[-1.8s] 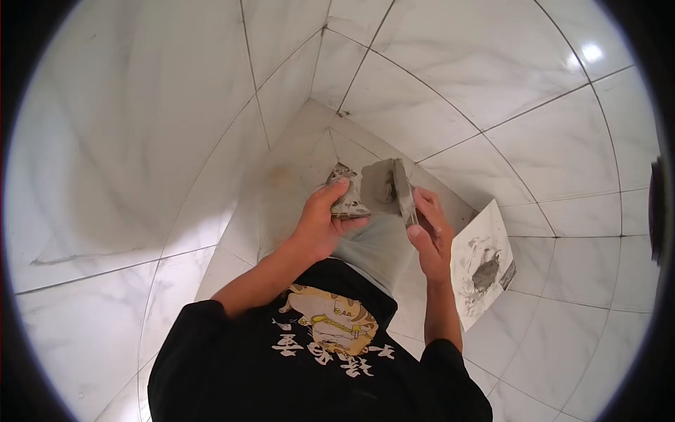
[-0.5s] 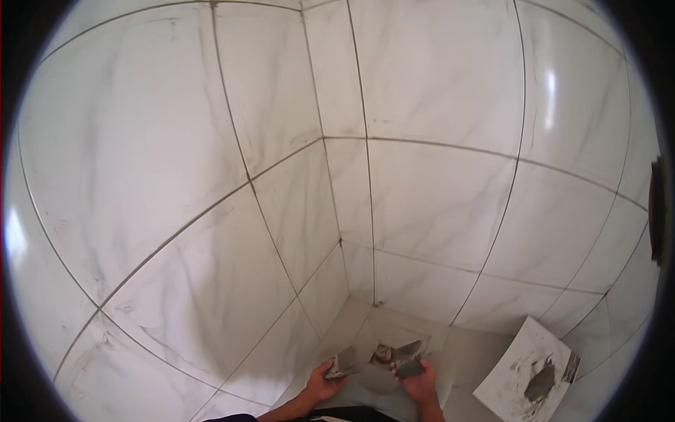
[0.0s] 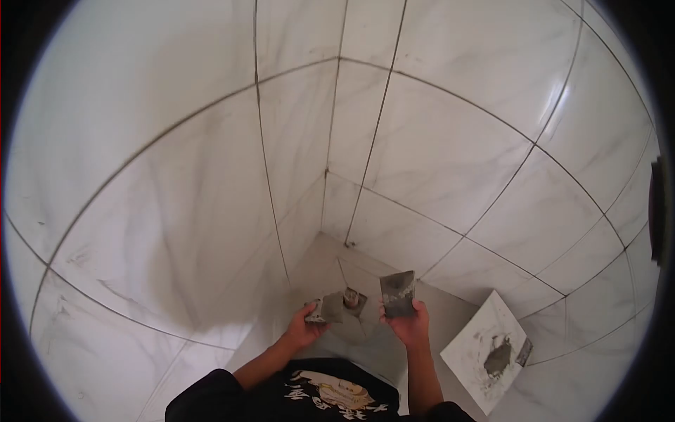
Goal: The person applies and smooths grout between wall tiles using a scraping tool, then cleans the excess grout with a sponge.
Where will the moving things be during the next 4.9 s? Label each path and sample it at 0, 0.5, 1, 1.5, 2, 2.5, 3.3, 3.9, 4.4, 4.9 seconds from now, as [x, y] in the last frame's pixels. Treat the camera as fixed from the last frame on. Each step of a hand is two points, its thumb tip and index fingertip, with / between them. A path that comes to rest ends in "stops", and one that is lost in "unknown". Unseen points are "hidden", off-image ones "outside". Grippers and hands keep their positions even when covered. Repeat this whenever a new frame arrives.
light grout-covered scraper: [326, 309] [321, 312] [319, 312] [322, 310] [328, 305] [324, 300] [296, 299] [294, 299] [297, 296] [298, 294]
dark gray scraper: [398, 293] [373, 299] [377, 308] [383, 320] [371, 304] [356, 307] [326, 241] [322, 235] [324, 224] [325, 205]
left hand: [312, 307]/[321, 304] [308, 305]/[318, 304] [308, 306]/[318, 304] [312, 306]/[321, 305] [319, 293]/[329, 297] [313, 288]/[322, 292] [288, 296]/[292, 294] [284, 296]/[289, 294] [285, 294]/[292, 292] [287, 291]/[294, 290]
right hand: [417, 299]/[393, 292] [394, 292]/[368, 290] [396, 302]/[371, 302] [402, 315]/[380, 313] [377, 315]/[369, 299] [362, 317]/[354, 302] [327, 240]/[324, 240] [323, 234]/[321, 234] [326, 221]/[324, 223] [330, 198]/[328, 199]

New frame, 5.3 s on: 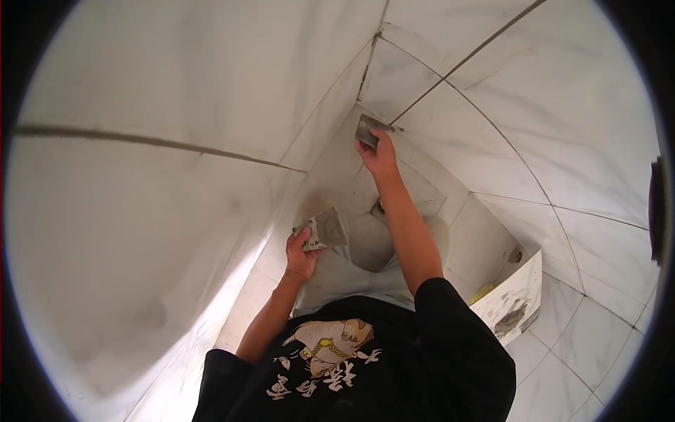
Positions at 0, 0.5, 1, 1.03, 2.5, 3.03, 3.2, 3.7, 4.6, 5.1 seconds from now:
dark gray scraper: [372, 131] [360, 114] [359, 123] [359, 121] [362, 116] [362, 119] [361, 115] [367, 98] [364, 116] [369, 92]
right hand: [373, 129]/[370, 127] [361, 111]/[359, 111] [360, 122]/[358, 121] [360, 121]/[358, 120] [364, 113]/[362, 113] [366, 114]/[363, 114] [364, 111]/[360, 111] [371, 98]/[368, 95] [367, 112]/[364, 112] [373, 89]/[371, 90]

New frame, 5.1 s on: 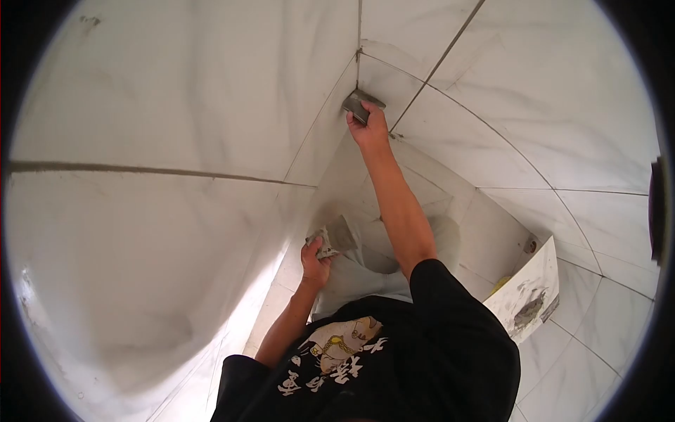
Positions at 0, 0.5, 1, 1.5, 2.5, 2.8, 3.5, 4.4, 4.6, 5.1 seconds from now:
light grout-covered scraper: [332, 237] [331, 236] [330, 235] [332, 237] [332, 235] [332, 235] [337, 243] [364, 285] [362, 279] [368, 273]
dark gray scraper: [362, 104] [363, 114] [364, 124] [368, 99] [362, 125] [363, 127] [392, 103] [438, 323] stops
left hand: [318, 239]/[325, 231] [317, 237]/[322, 230] [318, 237]/[323, 230] [317, 238]/[325, 231] [319, 235]/[325, 230] [320, 236]/[324, 231] [324, 243]/[330, 235] [339, 296]/[350, 273] [334, 294]/[347, 267] [339, 289]/[355, 260]
right hand: [365, 100]/[364, 102] [366, 112]/[364, 112] [366, 122]/[365, 122] [373, 100]/[370, 98] [364, 124]/[363, 124] [364, 128]/[363, 127] [394, 108]/[389, 104] [448, 333]/[437, 312] [446, 321]/[434, 306] [453, 322]/[438, 315]

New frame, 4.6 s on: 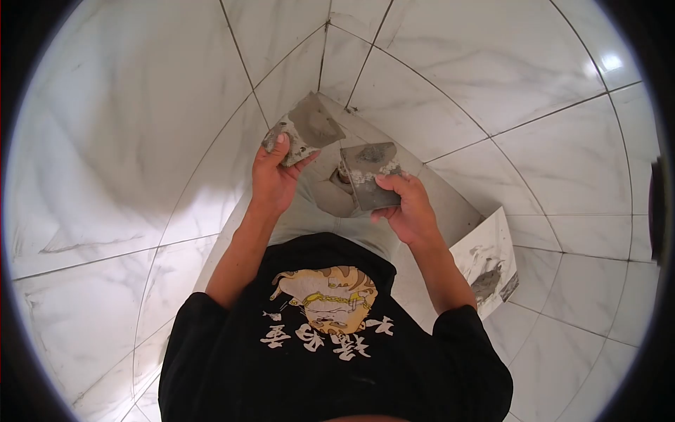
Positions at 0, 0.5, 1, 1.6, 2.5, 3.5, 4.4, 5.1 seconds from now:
light grout-covered scraper: [306, 129] [312, 129] [306, 131] [295, 149] [295, 165] stops
dark gray scraper: [372, 175] [374, 171] [369, 158] [343, 87] [328, 56] [326, 65] [325, 53] [331, 84]
left hand: [282, 133]/[296, 123] [286, 134]/[303, 121] [290, 143]/[294, 123] [279, 147]/[285, 141] [282, 162]/[287, 158] stops
right hand: [382, 175]/[371, 174] [389, 170]/[374, 172] [383, 153]/[368, 156] [353, 88]/[343, 87] [336, 49]/[334, 51] [327, 64]/[327, 66] [332, 49]/[331, 49] [332, 82]/[331, 83]

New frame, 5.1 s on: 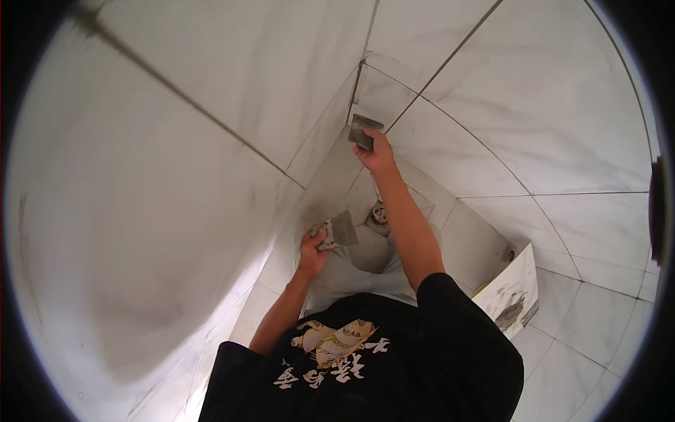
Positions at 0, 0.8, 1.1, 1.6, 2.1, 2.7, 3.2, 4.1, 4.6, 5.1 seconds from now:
dark gray scraper: [365, 131] [355, 125] [356, 116] [364, 82] [369, 112] [374, 59] [366, 143] [351, 134] [350, 135] [358, 113]
right hand: [366, 129]/[365, 128] [354, 124]/[354, 123] [356, 113]/[356, 112] [375, 75]/[370, 73] [374, 105]/[369, 104] [385, 55]/[376, 55] [367, 142]/[365, 142] [353, 132]/[352, 132] [350, 134]/[350, 134] [356, 110]/[357, 110]

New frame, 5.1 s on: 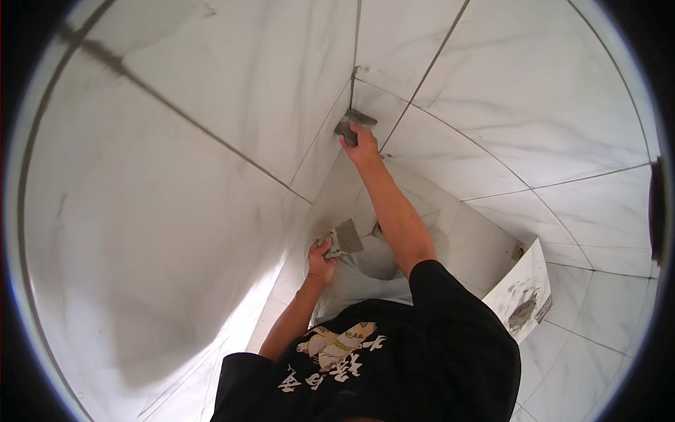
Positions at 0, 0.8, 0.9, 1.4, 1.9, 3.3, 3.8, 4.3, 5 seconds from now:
light grout-covered scraper: [341, 239] [340, 242] [340, 242] [343, 253] [383, 304] [368, 267] [348, 252] [342, 250] [341, 250]
dark gray scraper: [354, 126] [358, 87] [352, 79] [445, 139] [430, 301] [444, 285] [359, 108] [355, 94] [375, 29]
left hand: [328, 239]/[330, 233] [327, 240]/[330, 233] [328, 242]/[330, 235] [330, 253]/[333, 243] [362, 304]/[377, 290] [358, 280]/[355, 253] [337, 254]/[337, 241] [329, 251]/[331, 239] [330, 253]/[333, 242]
right hand: [352, 123]/[353, 123] [358, 83]/[359, 79] [360, 71]/[360, 66] [442, 152]/[439, 128] [445, 306]/[441, 301] [462, 287]/[439, 280] [359, 109]/[356, 104] [356, 88]/[353, 87] [380, 31]/[374, 28]

